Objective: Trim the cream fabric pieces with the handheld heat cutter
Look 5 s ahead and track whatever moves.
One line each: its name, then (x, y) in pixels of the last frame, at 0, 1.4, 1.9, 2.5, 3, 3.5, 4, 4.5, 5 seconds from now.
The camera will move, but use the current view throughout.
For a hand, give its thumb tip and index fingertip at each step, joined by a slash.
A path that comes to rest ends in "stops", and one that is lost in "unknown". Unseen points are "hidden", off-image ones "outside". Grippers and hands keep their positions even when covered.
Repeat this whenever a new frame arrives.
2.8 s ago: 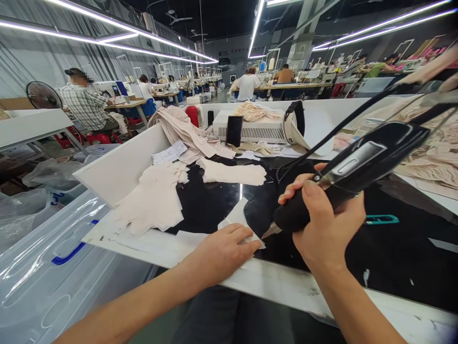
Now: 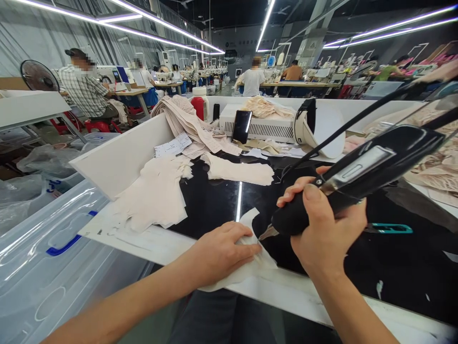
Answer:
black handheld heat cutter: (358, 176) (372, 185) (369, 185) (357, 181) (340, 174) (319, 168) (362, 161) (384, 159) (392, 150)
cream fabric piece: (247, 250) (256, 269) (256, 269) (258, 270) (259, 271) (260, 272) (253, 270) (238, 262) (246, 266)
teal thread snips: (387, 228) (387, 228) (387, 228) (387, 228) (387, 228) (387, 228) (387, 228) (387, 228) (371, 219)
left hand: (251, 256)/(258, 250) (233, 234)/(248, 236) (241, 257)/(252, 246) (244, 264)/(252, 247) (245, 264)/(252, 248) (248, 266)/(256, 248) (244, 245)/(250, 234) (231, 225)/(231, 232) (252, 242)/(236, 233)
right hand: (297, 181)/(318, 180) (304, 191)/(329, 181) (305, 191)/(333, 181) (303, 185)/(331, 180) (292, 181)/(316, 178) (282, 174)/(305, 170) (305, 170)/(325, 170) (326, 201)/(340, 172) (350, 227)/(333, 216)

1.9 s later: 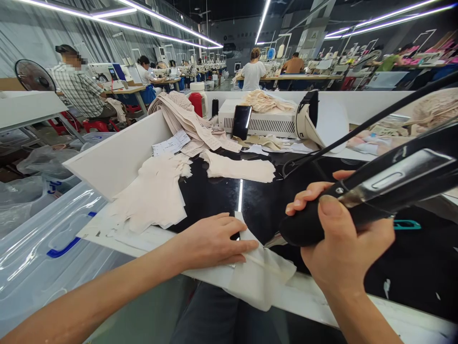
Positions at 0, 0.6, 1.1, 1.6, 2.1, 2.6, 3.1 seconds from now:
black handheld heat cutter: (383, 183) (368, 179) (348, 171) (325, 165) (373, 157) (393, 153) (401, 143)
cream fabric piece: (258, 268) (259, 269) (261, 270) (262, 271) (255, 269) (239, 261) (247, 266)
teal thread snips: (405, 226) (405, 226) (405, 226) (405, 226) (405, 226) (405, 226) (375, 214)
left hand: (242, 256)/(253, 244) (246, 263)/(253, 246) (247, 263)/(253, 247) (249, 265)/(257, 246) (244, 244)/(250, 232) (231, 224)/(232, 231) (253, 241)/(236, 232)
right hand: (308, 189)/(337, 178) (306, 183)/(336, 176) (293, 179)/(320, 174) (284, 172)/(308, 166) (307, 166)/(329, 166) (329, 198)/(344, 167) (353, 222)/(335, 212)

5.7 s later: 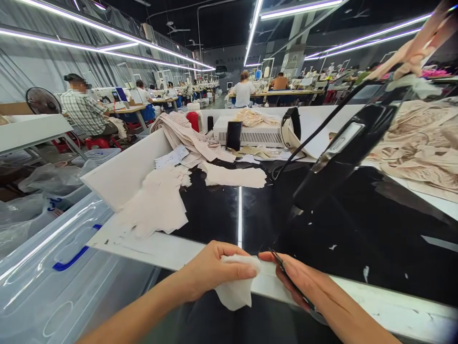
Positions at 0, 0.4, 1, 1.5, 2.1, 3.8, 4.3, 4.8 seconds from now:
cream fabric piece: (236, 285) (231, 289) (232, 293) (232, 294) (244, 300) (215, 270) (224, 171) (230, 177)
teal thread snips: hidden (274, 271) (264, 274) (265, 277) (316, 246) (345, 228) stops
left hand: (266, 276)/(256, 274) (261, 272)/(265, 279) (256, 280)/(260, 288) (258, 282)/(259, 292) (272, 293)/(271, 299) (226, 264)/(212, 256) (215, 159)/(209, 165) (209, 180)/(216, 180)

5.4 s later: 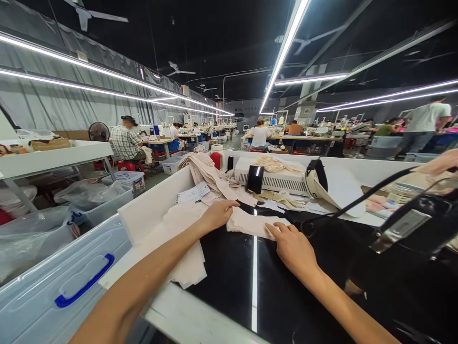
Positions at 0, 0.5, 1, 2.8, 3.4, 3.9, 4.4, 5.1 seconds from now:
black handheld heat cutter: (404, 234) (404, 234) (404, 234) (404, 234) (404, 234) (410, 229) (378, 228) (377, 226)
cream fabric piece: hidden hidden (183, 242) (260, 299) (279, 324) (279, 342) outside outside
left hand: (231, 210)/(241, 208) (203, 207)/(202, 203) (188, 219)/(185, 213) (273, 270)/(266, 281) (293, 331)/(290, 323) (313, 336)/(313, 338) (312, 336)/(316, 335) (309, 332)/(316, 336)
right hand: (287, 238)/(267, 227) (269, 263)/(250, 257) (261, 281)/(247, 276) unknown

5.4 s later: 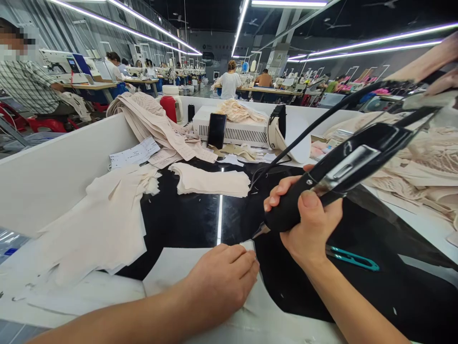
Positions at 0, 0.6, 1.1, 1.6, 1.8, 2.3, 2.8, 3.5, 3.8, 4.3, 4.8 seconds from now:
black handheld heat cutter: (336, 175) (322, 171) (331, 169) (333, 170) (332, 171) (330, 174) (328, 175) (324, 178) (329, 177) stops
cream fabric piece: (231, 289) (231, 289) (231, 290) (231, 290) (231, 291) (226, 289) (222, 287) stops
left hand: (251, 270)/(256, 265) (249, 273)/(255, 264) (250, 270)/(255, 263) (249, 270)/(256, 263) (250, 268)/(255, 263) (247, 269)/(253, 264) (252, 270)/(250, 263) stops
right hand: (296, 185)/(306, 177) (290, 185)/(289, 167) (296, 181)/(300, 166) (303, 183)/(301, 166) (302, 187)/(301, 167) (296, 190)/(294, 177) (297, 190)/(296, 170) (294, 190)/(293, 173) stops

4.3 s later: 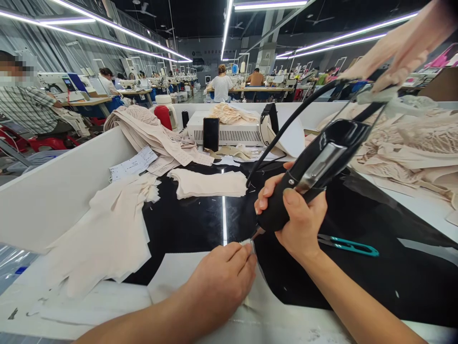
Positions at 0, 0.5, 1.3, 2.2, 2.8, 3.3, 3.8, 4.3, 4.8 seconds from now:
black handheld heat cutter: (315, 172) (316, 171) (309, 171) (339, 202) (327, 201) (335, 200) (328, 201) (344, 198) (329, 201)
cream fabric piece: (226, 289) (227, 288) (223, 284) (187, 256) (186, 253) stops
left hand: (252, 268)/(253, 257) (250, 267)/(253, 259) (252, 265)/(251, 262) (246, 283)/(246, 276) (247, 282)/(245, 267) stops
right hand: (280, 186)/(286, 171) (280, 186)/(285, 170) (273, 185)/(284, 175) (288, 214)/(297, 202) (273, 215)/(295, 204) (283, 210)/(296, 200) (275, 212)/(294, 203) (290, 211)/(299, 201) (274, 212)/(296, 203)

